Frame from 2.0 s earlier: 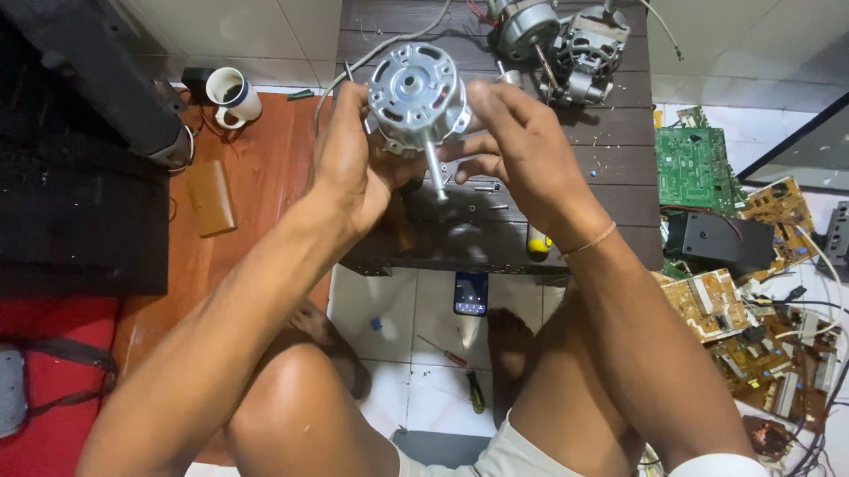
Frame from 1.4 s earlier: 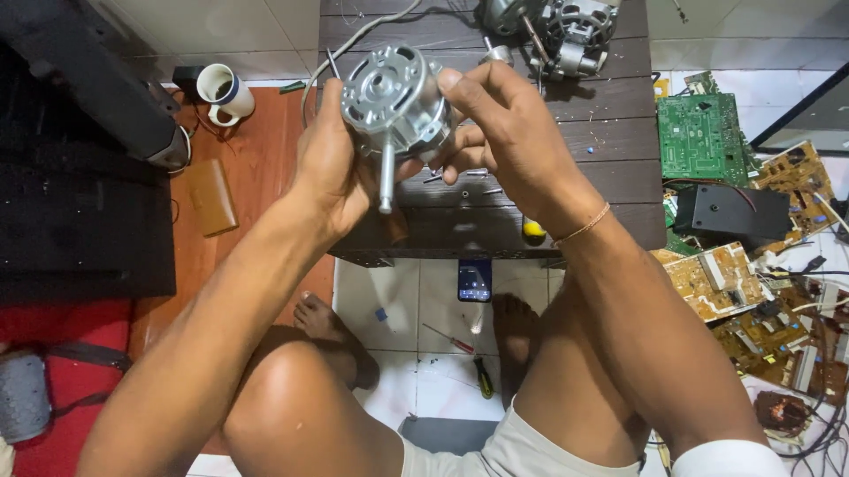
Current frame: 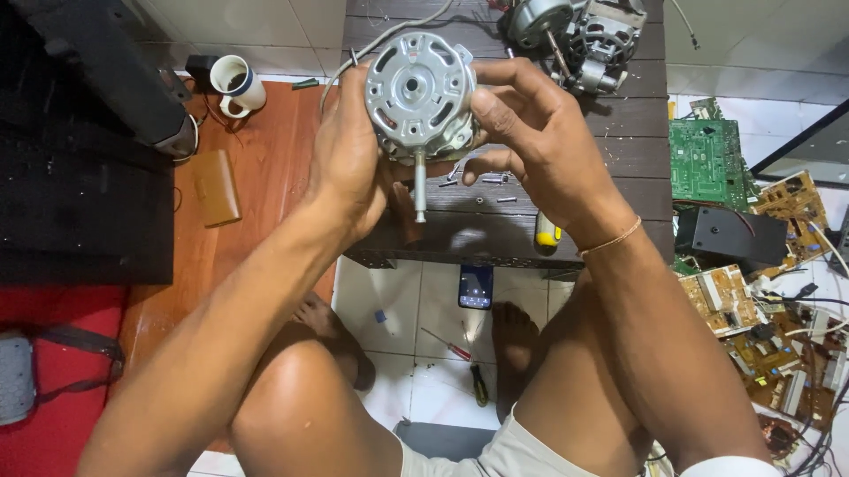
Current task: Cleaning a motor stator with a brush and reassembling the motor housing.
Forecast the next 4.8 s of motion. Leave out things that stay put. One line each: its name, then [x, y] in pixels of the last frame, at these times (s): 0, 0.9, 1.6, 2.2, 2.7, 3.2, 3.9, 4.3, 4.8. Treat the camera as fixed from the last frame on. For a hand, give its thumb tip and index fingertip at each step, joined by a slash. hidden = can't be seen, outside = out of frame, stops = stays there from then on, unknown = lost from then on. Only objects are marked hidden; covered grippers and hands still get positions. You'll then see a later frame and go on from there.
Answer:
round silver motor housing: [419, 93] [431, 90] [435, 89] [422, 81] [420, 73] [433, 76] [442, 108] [448, 110] [459, 100]
left hand: [362, 68]/[400, 64] [372, 67]/[404, 42] [376, 66]/[408, 37] [364, 58]/[399, 30] [359, 63]/[392, 40] [377, 48]/[423, 31] [461, 170]/[386, 10] [451, 160]/[419, 89] [457, 120]/[450, 112]
right hand: [478, 104]/[462, 76] [486, 90]/[460, 62] [486, 91]/[463, 62] [473, 114]/[461, 56] [471, 113]/[448, 97] [485, 109]/[467, 89] [475, 151]/[456, 84] [484, 120]/[461, 107] [470, 77]/[452, 91]

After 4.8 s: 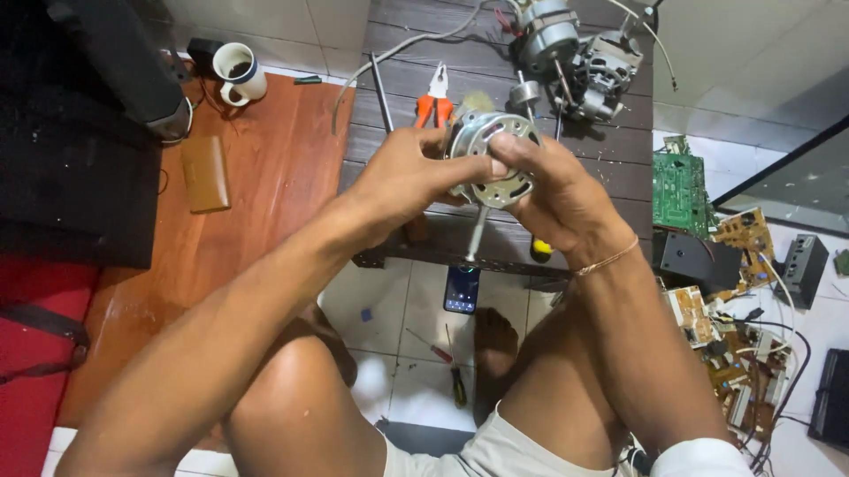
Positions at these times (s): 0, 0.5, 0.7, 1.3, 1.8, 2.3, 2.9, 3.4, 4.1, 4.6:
round silver motor housing: [495, 158] [543, 136] [536, 147] [532, 149] [527, 143] [527, 137] [525, 142] [524, 145] [519, 155] [513, 158]
small silver screw: [463, 201] [463, 201] hidden hidden hidden [450, 187] [457, 150] [466, 117] [503, 140] [500, 140]
left hand: [497, 175]/[483, 165] [462, 165]/[455, 161] [464, 213]/[461, 199] [455, 199]/[450, 194] [445, 207]/[452, 197] [442, 187]/[448, 178] [462, 134]/[458, 120] [466, 129]/[479, 93] [486, 149]/[498, 132] [485, 141]/[498, 129]
right hand: [509, 141]/[486, 148] [549, 119]/[539, 113] [562, 124]/[539, 117] [578, 124]/[534, 106] [570, 112]/[527, 109] [569, 102]/[522, 108] [566, 115]/[524, 101] [548, 148]/[525, 100] [535, 159]/[520, 95] [519, 163]/[510, 103]

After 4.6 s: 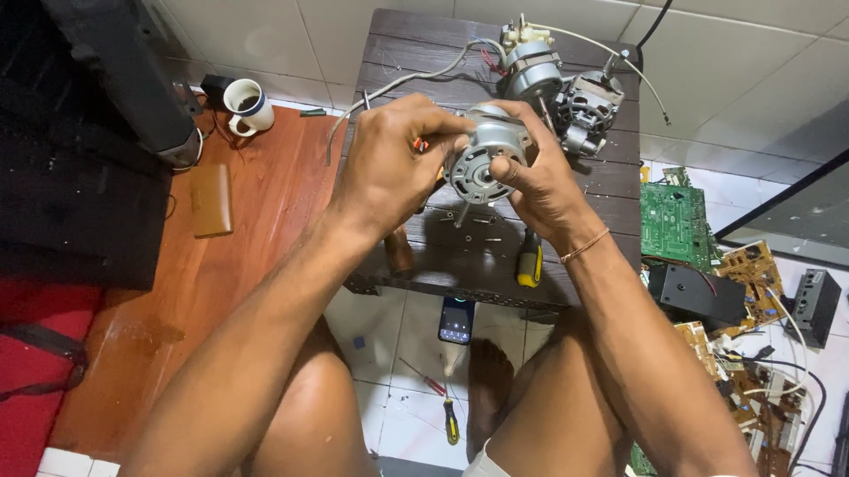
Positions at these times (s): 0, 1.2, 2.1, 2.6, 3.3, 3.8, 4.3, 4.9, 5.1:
round silver motor housing: [488, 155] [478, 159] [511, 137] [506, 137] [500, 143] [500, 142] [508, 135] stops
small silver screw: [468, 136] [455, 124] hidden hidden hidden hidden hidden hidden hidden
small silver screw: [443, 217] [443, 217] [449, 176] [453, 146] [466, 157] [461, 151] hidden hidden hidden
left hand: [458, 138]/[470, 126] [449, 134]/[455, 114] [438, 212]/[432, 211] [435, 159]/[446, 143] [463, 159]/[454, 165] [458, 162]/[453, 131] [434, 238]/[438, 237] [493, 245]/[492, 241] [495, 244]/[492, 240]
right hand: [492, 160]/[487, 99] [493, 152]/[473, 123] [548, 113]/[505, 108] [542, 110]/[503, 112] [529, 112]/[495, 116] [529, 112]/[496, 117] [541, 107]/[510, 106] stops

